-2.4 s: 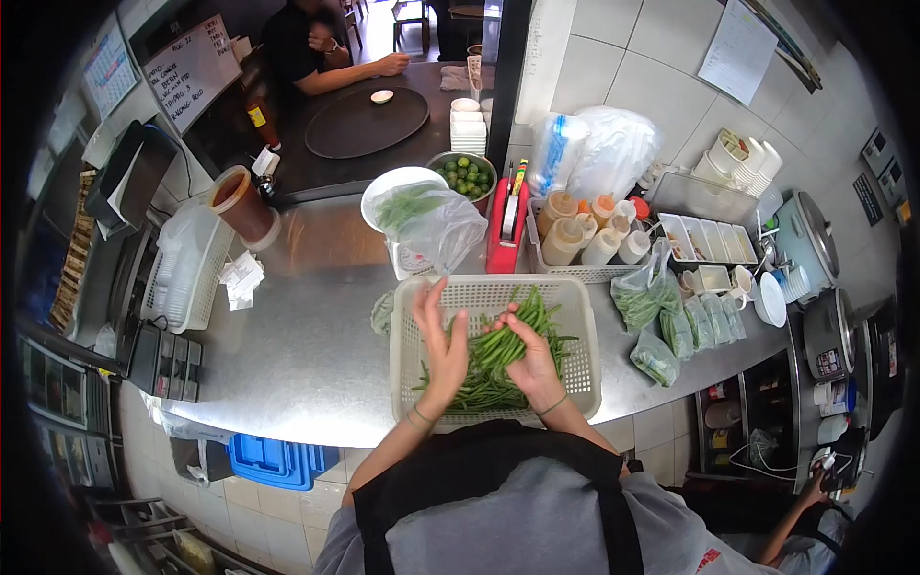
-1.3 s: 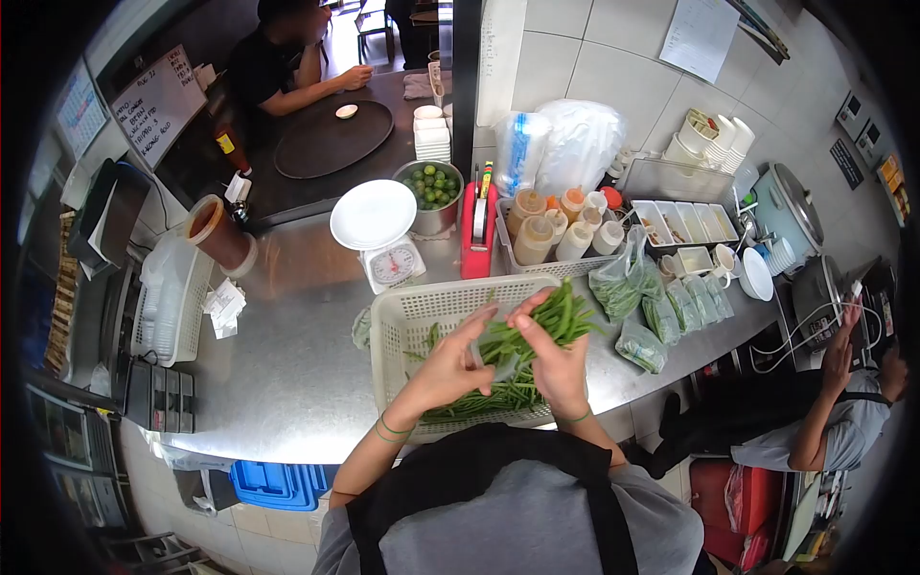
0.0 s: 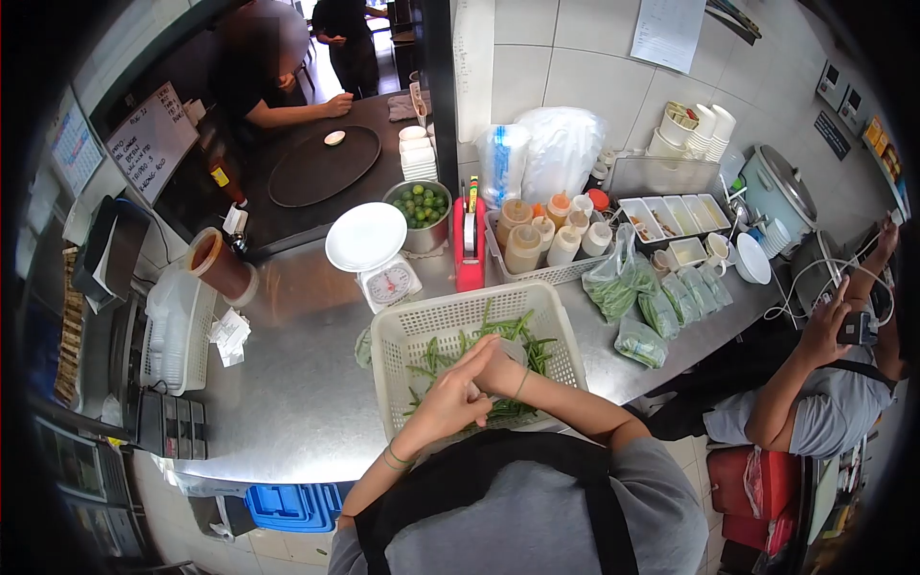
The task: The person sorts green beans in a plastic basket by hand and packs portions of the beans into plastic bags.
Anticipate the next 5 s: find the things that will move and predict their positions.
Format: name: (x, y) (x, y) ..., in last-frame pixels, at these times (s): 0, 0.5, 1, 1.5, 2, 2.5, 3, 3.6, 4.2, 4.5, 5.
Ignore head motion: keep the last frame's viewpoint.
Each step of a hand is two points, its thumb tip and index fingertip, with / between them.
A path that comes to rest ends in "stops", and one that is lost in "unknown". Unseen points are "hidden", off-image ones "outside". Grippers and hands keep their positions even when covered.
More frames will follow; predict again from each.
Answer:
clear plastic bag of green beans: (497, 368) (476, 359) (403, 256) (386, 224) (382, 241) stops
handful of green beans: hidden hidden hidden hidden hidden (470, 402) (469, 354) (492, 342) (488, 351) (484, 359) (471, 346)
left hand: (478, 403)/(497, 341) (447, 384)/(468, 344) (370, 261)/(383, 208) (378, 246)/(384, 210) (464, 392)/(451, 361) (468, 427)/(469, 404) (466, 370)/(475, 351) (490, 366)/(490, 369) (496, 331)/(487, 322) (478, 320)/(478, 308) (426, 344)/(456, 330)
right hand: (469, 374)/(463, 364) (537, 310)/(534, 299) (526, 347)/(525, 343) (530, 348)/(529, 346) (531, 345)/(531, 342) (529, 346)/(529, 340) (518, 340)/(506, 340) (519, 299)/(504, 310) (504, 325)/(477, 325) (487, 328)/(477, 328) (471, 322)/(470, 315)

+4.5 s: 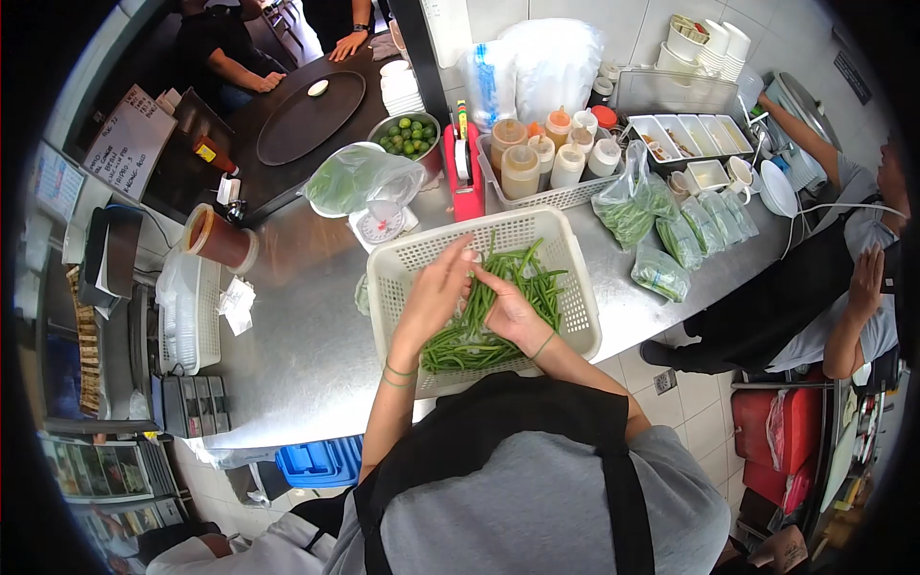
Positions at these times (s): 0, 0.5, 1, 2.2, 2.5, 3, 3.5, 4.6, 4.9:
clear plastic bag of green beans: (361, 181) (361, 181) (361, 181) (466, 305) (475, 315) (378, 179) (357, 172) (359, 183) (359, 183)
handful of green beans: (482, 296) (465, 283) (490, 290) (466, 286) hidden hidden hidden hidden hidden
pile of loose green beans: (489, 331) (489, 331) (489, 331) (489, 331) (489, 331) (489, 331) (489, 331) (489, 331) (473, 316)
left hand: (464, 255)/(467, 241) (419, 285)/(451, 266) (413, 226)/(397, 196) (448, 309)/(457, 248) (453, 316)/(469, 255) (313, 178)/(317, 112) (344, 195)/(348, 144) (461, 324)/(464, 309) (477, 312)/(479, 308)
right hand: (482, 262)/(471, 262) (459, 257)/(458, 249) (484, 263)/(483, 262) (468, 293)/(458, 276) (470, 297)/(460, 282) (530, 243)/(524, 229) (554, 265)/(554, 250) (510, 328)/(521, 270) (514, 330)/(524, 273)

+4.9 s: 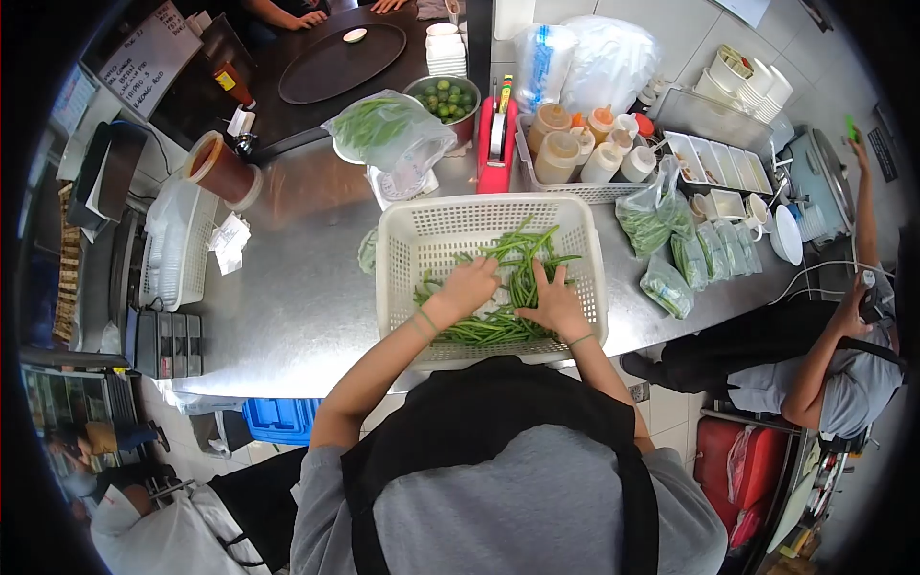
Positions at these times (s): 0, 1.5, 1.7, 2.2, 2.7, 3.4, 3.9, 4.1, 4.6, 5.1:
small bunch of short green beans: hidden hidden hidden hidden hidden hidden hidden (521, 272) (568, 274) (531, 293)
pile of loose green beans: (500, 293) (468, 289) (468, 293) (473, 284) stops
left hand: (487, 290)/(489, 287) (409, 276)/(406, 266) (407, 275)/(405, 266) (442, 313)/(462, 300) (477, 313)/(489, 307) (449, 288)/(449, 289) (491, 306)/(490, 307) (496, 309)/(495, 308) (490, 317)/(488, 310) (524, 292)/(523, 286)
right hand: (520, 315)/(541, 259) (515, 311)/(513, 296) (511, 263)/(515, 257) (516, 284)/(507, 268) (534, 254)/(529, 248) (506, 288)/(503, 281) (513, 291)/(511, 286) (530, 274)/(532, 269) (579, 256)/(567, 253) (541, 258)/(518, 259)

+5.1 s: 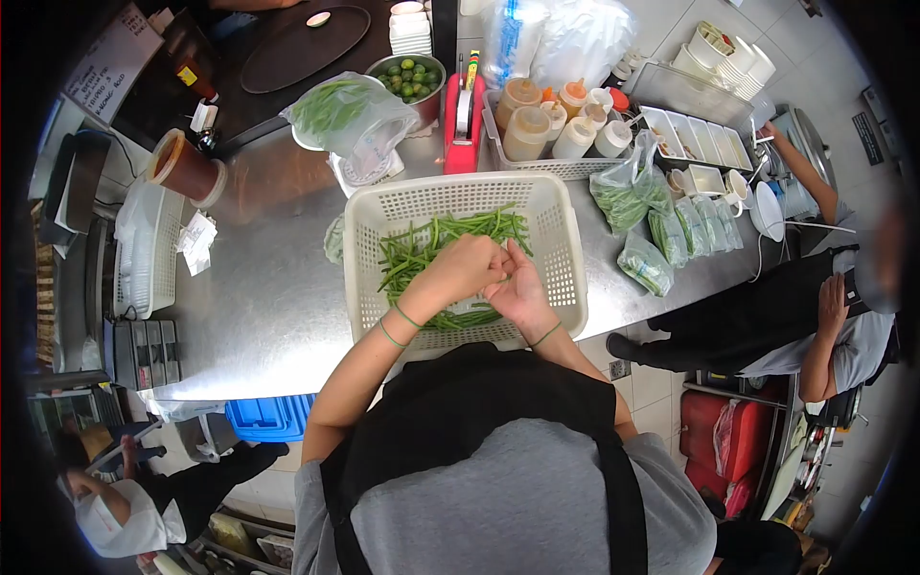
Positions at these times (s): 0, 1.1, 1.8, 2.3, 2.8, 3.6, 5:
small bunch of short green beans: (503, 276) (551, 255) (574, 267) (539, 256) (592, 248) (585, 258) (533, 273)
left hand: (495, 276)/(494, 269) (527, 246)/(520, 240) (513, 273)/(503, 265) (527, 241)/(525, 226) (465, 303)/(487, 273) (492, 259)/(497, 256) (425, 296)/(438, 295)
right hand: (512, 238)/(487, 240) (573, 234)/(557, 230) (598, 247)/(579, 236) (568, 231)/(543, 223) (617, 231)/(605, 224) (607, 242)/(594, 236) (550, 249)/(539, 250)

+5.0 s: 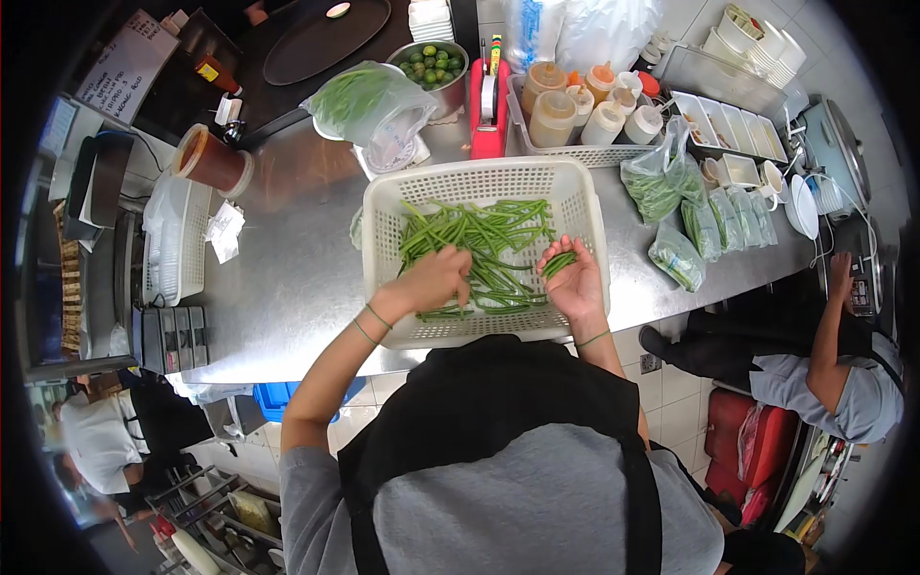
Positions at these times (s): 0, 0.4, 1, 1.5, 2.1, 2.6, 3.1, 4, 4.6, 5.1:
clear plastic bag of green beans: (368, 105) (368, 105) (368, 105) (368, 105) (368, 105) (368, 105) (368, 105) (361, 90) (469, 265) (382, 116)
small bunch of short green beans: (559, 263) (559, 263) (560, 264) (560, 260) (545, 260) (556, 263) (510, 274) (549, 266) (469, 254) hidden
pile of loose green beans: (471, 252) (476, 253) (475, 252) (477, 252) (474, 253) (472, 251) (479, 275) stops
left hand: (448, 284)/(462, 284) (440, 272)/(452, 268) (428, 283)/(423, 281) (437, 289)/(431, 290) (457, 282)/(459, 279) (454, 317)/(454, 312) (500, 268)/(496, 257) (349, 71)/(323, 16) (466, 277)/(479, 210) (327, 136)/(332, 50)
right hand: (578, 239)/(565, 239) (577, 238)/(565, 240) (577, 239)/(565, 240) (578, 238)/(565, 237) (560, 233)/(540, 233) (574, 237)/(558, 235) (529, 240)/(505, 242) (553, 256)/(552, 239) (479, 254)/(465, 235) (593, 207)/(578, 191)

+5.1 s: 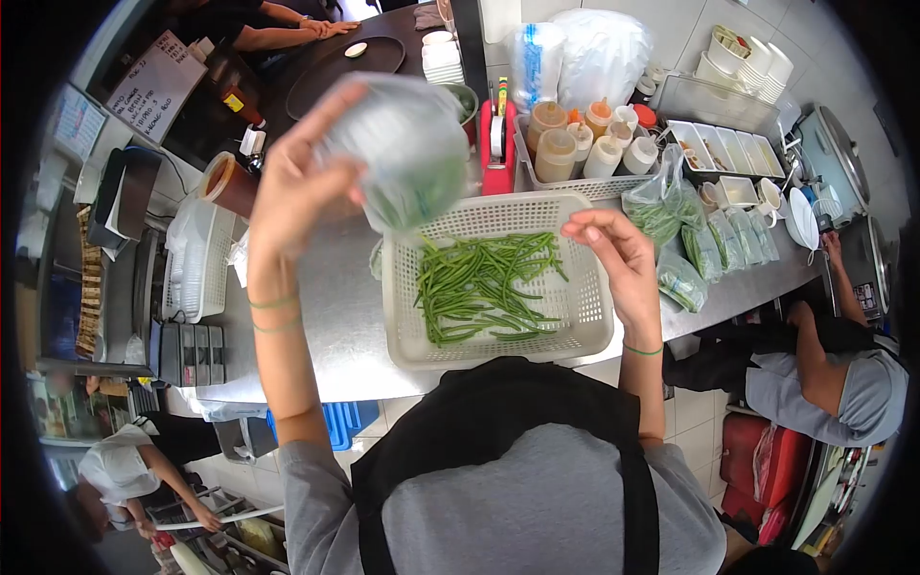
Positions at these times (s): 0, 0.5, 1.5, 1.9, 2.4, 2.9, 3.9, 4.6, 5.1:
clear plastic bag of green beans: (402, 155) (391, 134) (390, 150) stops
pile of loose green beans: (480, 285) (480, 285) (494, 281) (496, 282) (479, 281) (476, 282) (498, 289) (494, 283) (493, 280)
left hand: (360, 170)/(362, 96) (381, 155)/(381, 105) (458, 315)/(462, 251) (457, 300)/(464, 264) (450, 267)/(462, 235) (462, 254)/(471, 227) (489, 256)/(504, 229) (453, 296)/(466, 257) (435, 299)/(451, 293)
right hand: (586, 231)/(573, 218) (590, 265)/(577, 256) (518, 330)/(516, 300) (546, 319)/(540, 311) (518, 285)/(498, 253) (536, 298)/(523, 275) (557, 301)/(558, 304) (535, 301)/(527, 302) (553, 296)/(541, 294)

